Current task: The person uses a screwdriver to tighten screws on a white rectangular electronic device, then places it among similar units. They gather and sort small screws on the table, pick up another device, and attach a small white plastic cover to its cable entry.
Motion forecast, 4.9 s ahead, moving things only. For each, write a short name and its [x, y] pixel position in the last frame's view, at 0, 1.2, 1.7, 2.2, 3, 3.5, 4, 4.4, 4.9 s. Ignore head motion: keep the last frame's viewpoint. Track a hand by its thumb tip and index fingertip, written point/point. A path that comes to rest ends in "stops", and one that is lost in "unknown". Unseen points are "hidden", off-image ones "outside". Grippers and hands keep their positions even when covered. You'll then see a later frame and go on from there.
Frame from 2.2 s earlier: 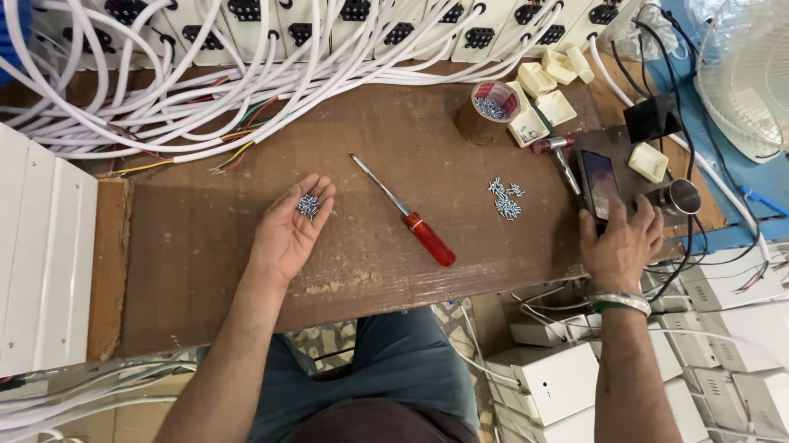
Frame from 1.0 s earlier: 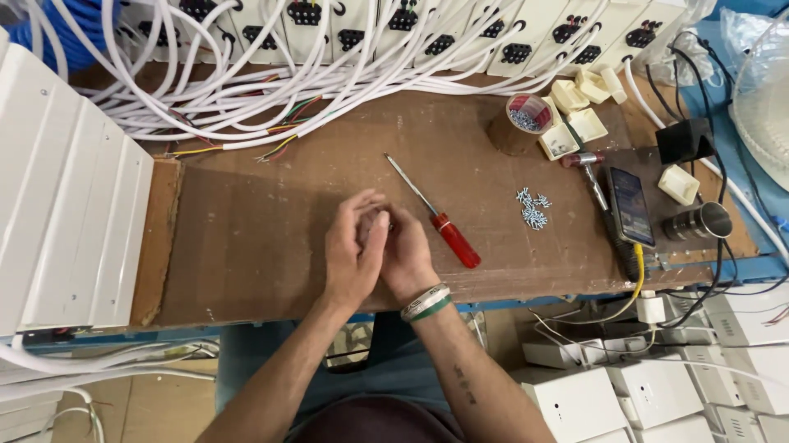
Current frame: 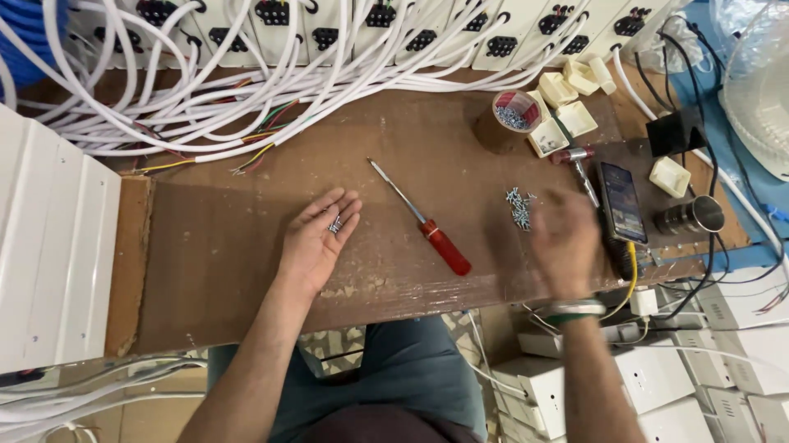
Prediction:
handful of small silver screws: [335, 225] [334, 223] [332, 221] [328, 218] [323, 222] [324, 223] [326, 222] [314, 204] [341, 210]
left hand: [331, 209]/[339, 194] [325, 212]/[339, 196] [327, 208]/[341, 194] [325, 204]/[339, 189] [317, 205]/[334, 192] [319, 206]/[335, 193] [321, 204]/[339, 191] [329, 208]/[339, 190] [311, 220]/[301, 186]
right hand: [534, 208]/[550, 190] [659, 204]/[663, 201] unknown

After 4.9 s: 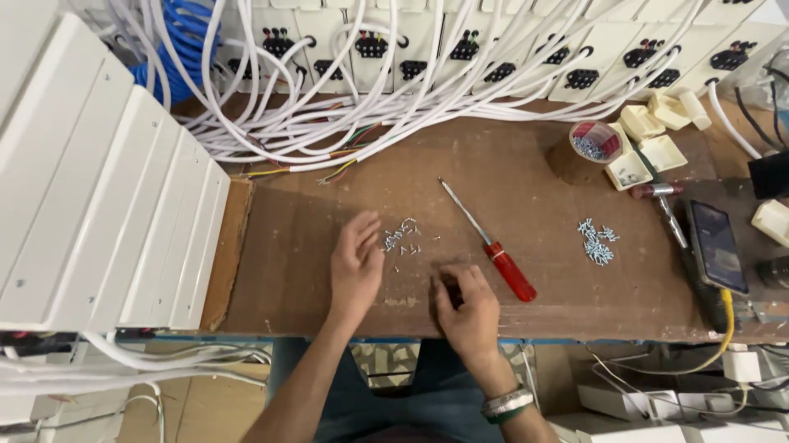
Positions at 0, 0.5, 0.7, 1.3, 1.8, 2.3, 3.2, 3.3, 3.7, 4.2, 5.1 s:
handful of small silver screws: [402, 237] [398, 241] [397, 243] [392, 247] [388, 253] [384, 259] [386, 262] [388, 269] [412, 273] [441, 277] [460, 283]
left hand: [373, 246]/[367, 212] [434, 250]/[427, 216] [425, 243]/[428, 236] [375, 265]/[385, 238] [408, 268]/[409, 261] [380, 283]/[387, 262] [374, 284]/[385, 267] [376, 275]/[388, 260] [432, 270]/[438, 263] [387, 283]/[395, 265] [388, 292]/[402, 281]
right hand: [437, 281]/[443, 271] [441, 281]/[443, 274] [442, 280]/[444, 274] [430, 280]/[432, 273] [450, 251]/[440, 244] [426, 252]/[417, 248] [434, 260]/[416, 256] [438, 260]/[417, 257] [458, 260]/[436, 261] [460, 264]/[436, 260] [492, 266]/[459, 264]

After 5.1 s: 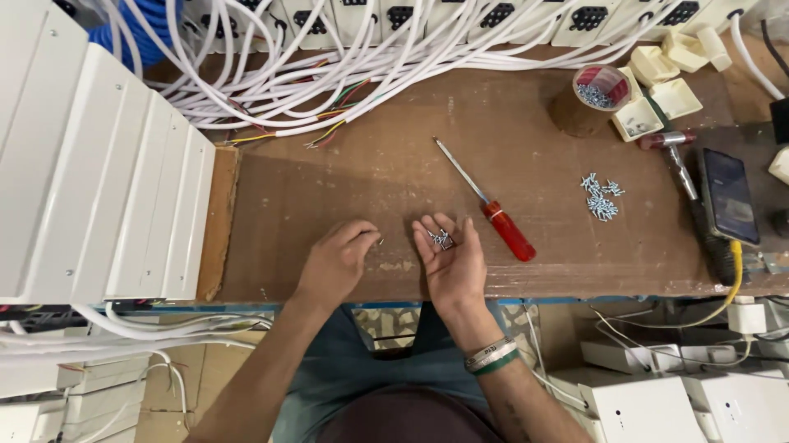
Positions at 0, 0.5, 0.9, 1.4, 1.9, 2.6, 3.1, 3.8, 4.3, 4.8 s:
handful of small silver screws: [440, 239] [418, 229] [422, 228] [419, 230] [417, 231] [413, 239] [415, 246] [442, 258] [431, 264] [421, 263]
left hand: [364, 247]/[378, 236] [402, 215]/[407, 205] [390, 240]/[391, 219] [354, 253]/[365, 243] [399, 213]/[404, 203] [375, 243]/[374, 235] [368, 255]/[376, 242] [395, 258]/[389, 253] [404, 249]/[395, 246] [321, 266]/[337, 247]
right hand: [472, 220]/[439, 219] [448, 210]/[413, 209] [454, 211]/[418, 206] [456, 212]/[417, 209] [452, 212]/[415, 210] [430, 222]/[411, 216] [430, 229]/[411, 223] [456, 240]/[443, 237] [444, 243]/[432, 241] [435, 242]/[416, 242]

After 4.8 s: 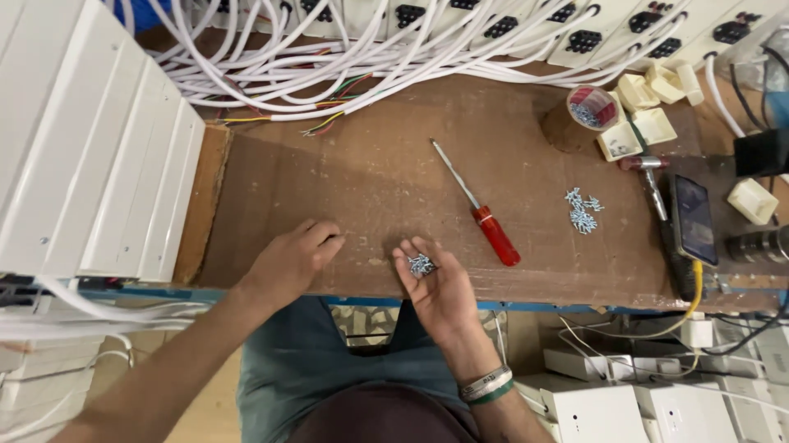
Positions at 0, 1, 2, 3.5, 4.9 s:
handful of small silver screws: [420, 265] [573, 204] hidden hidden [585, 188]
red-handled screwdriver: [480, 210] [480, 210] [537, 180] hidden [538, 142]
white rectangular device with cable: hidden hidden hidden outside [293, 77]
left hand: [321, 261]/[339, 243] [390, 251]/[388, 241] [388, 253]/[386, 245] outside [282, 258]/[226, 188]
right hand: [436, 245]/[416, 244] [582, 196]/[574, 189] [531, 192]/[548, 190] outside [412, 167]/[413, 115]

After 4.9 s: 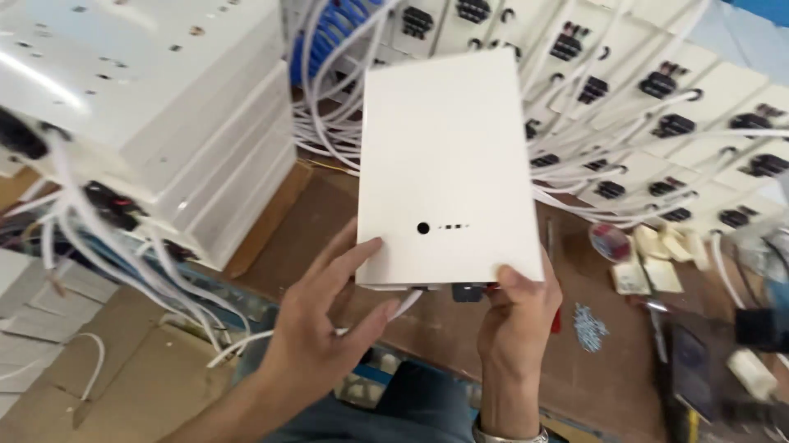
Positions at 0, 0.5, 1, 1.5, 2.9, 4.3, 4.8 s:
white rectangular device with cable: [446, 172] [445, 204] [446, 203] [439, 198] [399, 207] stops
small white plastic cover: hidden hidden hidden hidden [694, 242] [508, 231] [508, 231]
left hand: [388, 299]/[369, 232] [430, 300]/[410, 240] [422, 302]/[411, 245] [419, 302]/[412, 245] [408, 302]/[409, 255] [406, 312]/[396, 259] unknown
right hand: [510, 264]/[510, 223] [443, 277]/[498, 224] [424, 288]/[476, 263] [423, 289]/[478, 262] [668, 241]/[692, 244] [696, 233]/[711, 225] [682, 241]/[694, 229]

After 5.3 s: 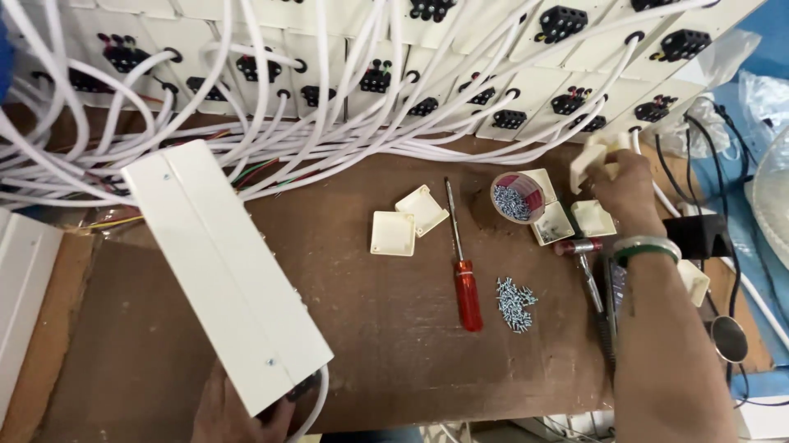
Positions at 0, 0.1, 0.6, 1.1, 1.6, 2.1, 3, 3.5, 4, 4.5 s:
white rectangular device with cable: [227, 282] [228, 282] [226, 282] [227, 273] [226, 275] [205, 271] [226, 268] [221, 269] [226, 276] [208, 272]
small white plastic cover: [613, 146] [617, 144] [555, 249] [594, 226] [575, 162] [432, 186] stops
small white plastic cover: [584, 166] [585, 172] [553, 366] [553, 366] [553, 366] [553, 366] [553, 366] [536, 320] [359, 187] [359, 187]
small white plastic cover: hidden hidden [545, 200] [545, 200] [545, 200] [537, 176] [324, 235] stops
small white plastic cover: [540, 185] [540, 185] [540, 185] [540, 185] [540, 185] [540, 185] [540, 185] [540, 185] [540, 191] [389, 200]
right hand: [594, 168]/[605, 163] [601, 166]/[613, 160] [553, 148]/[549, 147] [572, 239]/[589, 226] [585, 165]/[589, 159] [535, 177]/[541, 167] [572, 257]/[568, 235] [555, 296]/[561, 275] [553, 198]/[559, 191] [553, 138]/[562, 138]

